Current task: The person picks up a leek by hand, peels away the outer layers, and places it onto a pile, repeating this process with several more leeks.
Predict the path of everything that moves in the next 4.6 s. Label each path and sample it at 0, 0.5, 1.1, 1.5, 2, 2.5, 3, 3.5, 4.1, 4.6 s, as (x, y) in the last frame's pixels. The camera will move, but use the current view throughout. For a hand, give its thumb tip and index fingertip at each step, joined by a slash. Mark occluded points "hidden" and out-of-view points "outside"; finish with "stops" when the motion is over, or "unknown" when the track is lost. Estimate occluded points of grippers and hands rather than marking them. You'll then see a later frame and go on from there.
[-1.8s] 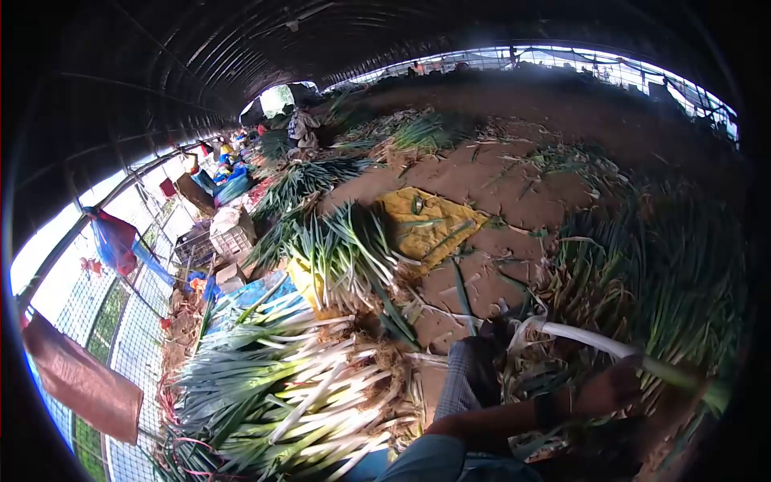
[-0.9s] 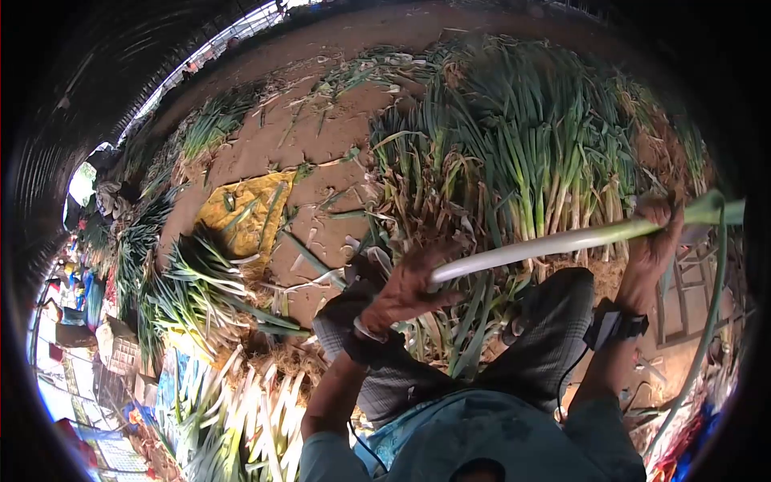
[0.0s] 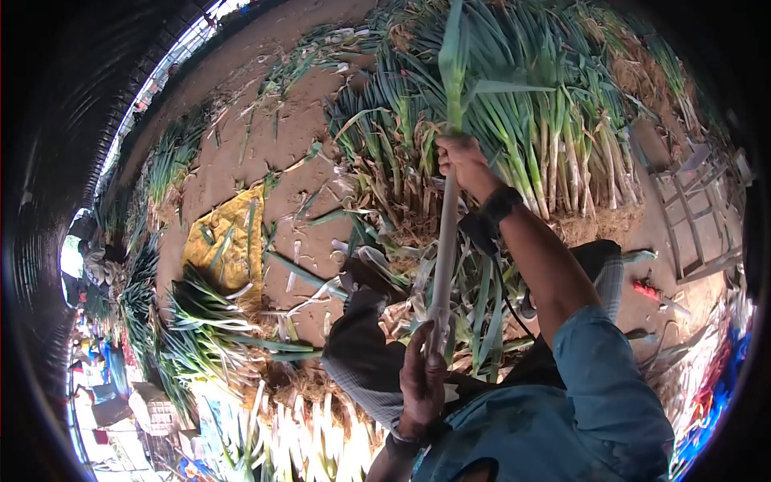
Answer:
leek with long white stalk: (452, 187) (463, 124) (614, 221) (705, 262) (701, 288) (681, 291) (684, 295) (683, 278) (714, 316) hidden
left hand: (439, 353)/(423, 323) (399, 344)/(387, 322) (495, 369)/(486, 353) (497, 305)/(498, 280) (680, 259)/(679, 248) (657, 286)/(659, 265) (659, 313)/(681, 295) (324, 308)/(346, 302) (546, 248)/(548, 237) (458, 227)/(457, 225)
right hand: (437, 140)/(445, 143) (458, 82)/(466, 80) (638, 175)/(629, 173) unknown

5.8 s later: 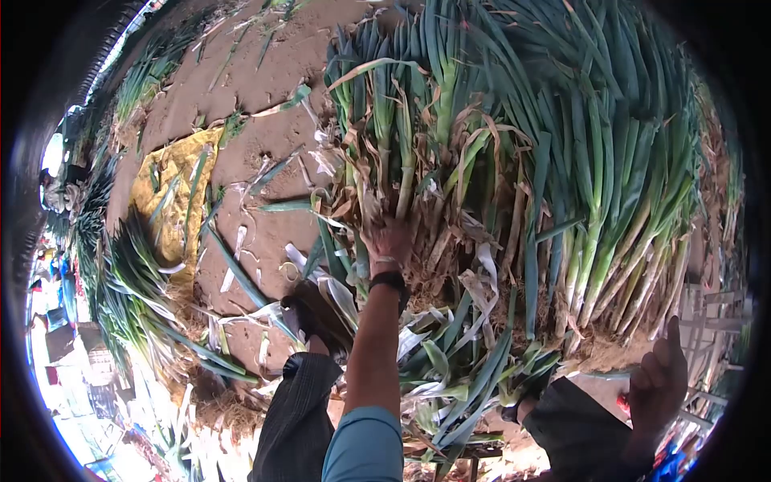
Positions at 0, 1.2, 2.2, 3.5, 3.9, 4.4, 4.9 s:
leek with pale green stalk: (406, 175) (648, 422) (624, 433) (629, 469) (611, 404) (639, 416) (634, 411)
left hand: (407, 230)/(391, 222) outside/(518, 479) outside outside/(590, 474) (444, 455)/(437, 447) (592, 466)/(603, 443) outside/(568, 475)
right hand: (679, 348)/(671, 315) (698, 406)/(678, 380) outside/(540, 456) (662, 455)/(648, 452) unknown

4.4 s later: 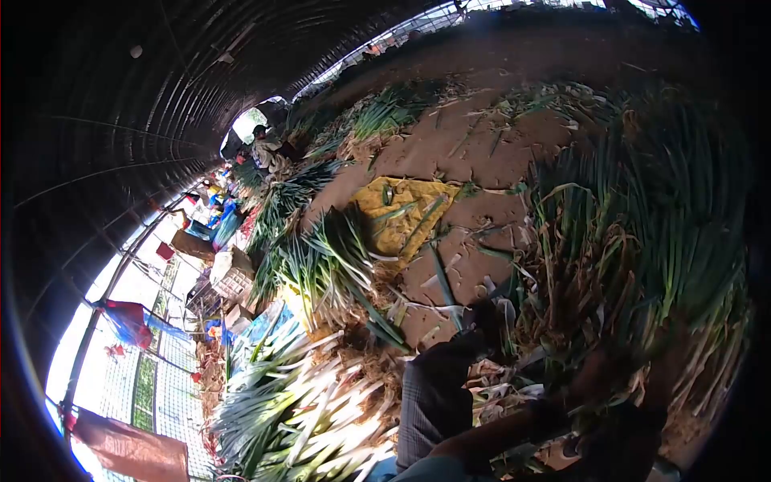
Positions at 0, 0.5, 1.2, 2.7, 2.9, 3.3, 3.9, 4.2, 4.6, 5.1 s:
leek with pale green stalk: (657, 343) (653, 338) (672, 353) (684, 376) (677, 378) hidden hidden hidden hidden hidden
left hand: (630, 366)/(636, 355) (603, 387)/(616, 361) (521, 342)/(519, 308) (511, 391)/(518, 387) (486, 409)/(489, 405) (444, 411)/(452, 404) (626, 475)/(651, 460) (587, 389)/(586, 383) (536, 333)/(539, 332) (556, 305)/(551, 300)
right hand: (680, 318)/(679, 308) (685, 320)/(687, 311) (719, 327)/(720, 322) (732, 353)/(731, 343) (728, 348)/(724, 350) unknown

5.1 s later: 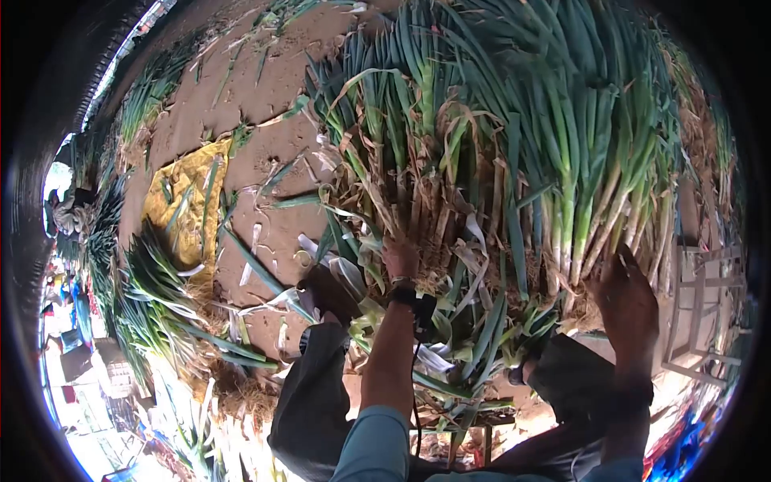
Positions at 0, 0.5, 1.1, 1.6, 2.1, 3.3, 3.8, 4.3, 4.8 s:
thick leek with broad leaves: (373, 193) (360, 207) (610, 440) (704, 333) (718, 354) (602, 373) (607, 369) (639, 418) (642, 392)
left hand: (405, 241)/(395, 236) (399, 289)/(404, 292) outside (651, 357)/(649, 293) (621, 401)/(631, 382) (586, 363)/(578, 327) (429, 367)/(417, 351) (599, 385)/(600, 357) (587, 429)/(607, 396)
right hand: (642, 270)/(629, 243) (616, 274)/(601, 248) (576, 332)/(546, 316) (679, 341)/(674, 294) (718, 310)/(703, 281) (582, 326)/(598, 295) (656, 280)/(644, 264) (673, 349)/(664, 328) (647, 273)/(641, 267)

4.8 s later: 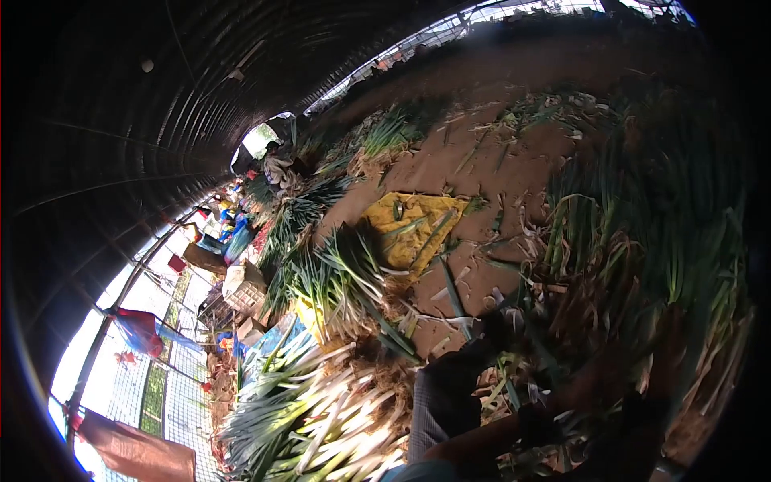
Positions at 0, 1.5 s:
thick leek with broad leaves: (657, 343) (683, 328)
right hand: (676, 310)/(675, 308) (708, 310)/(707, 288)

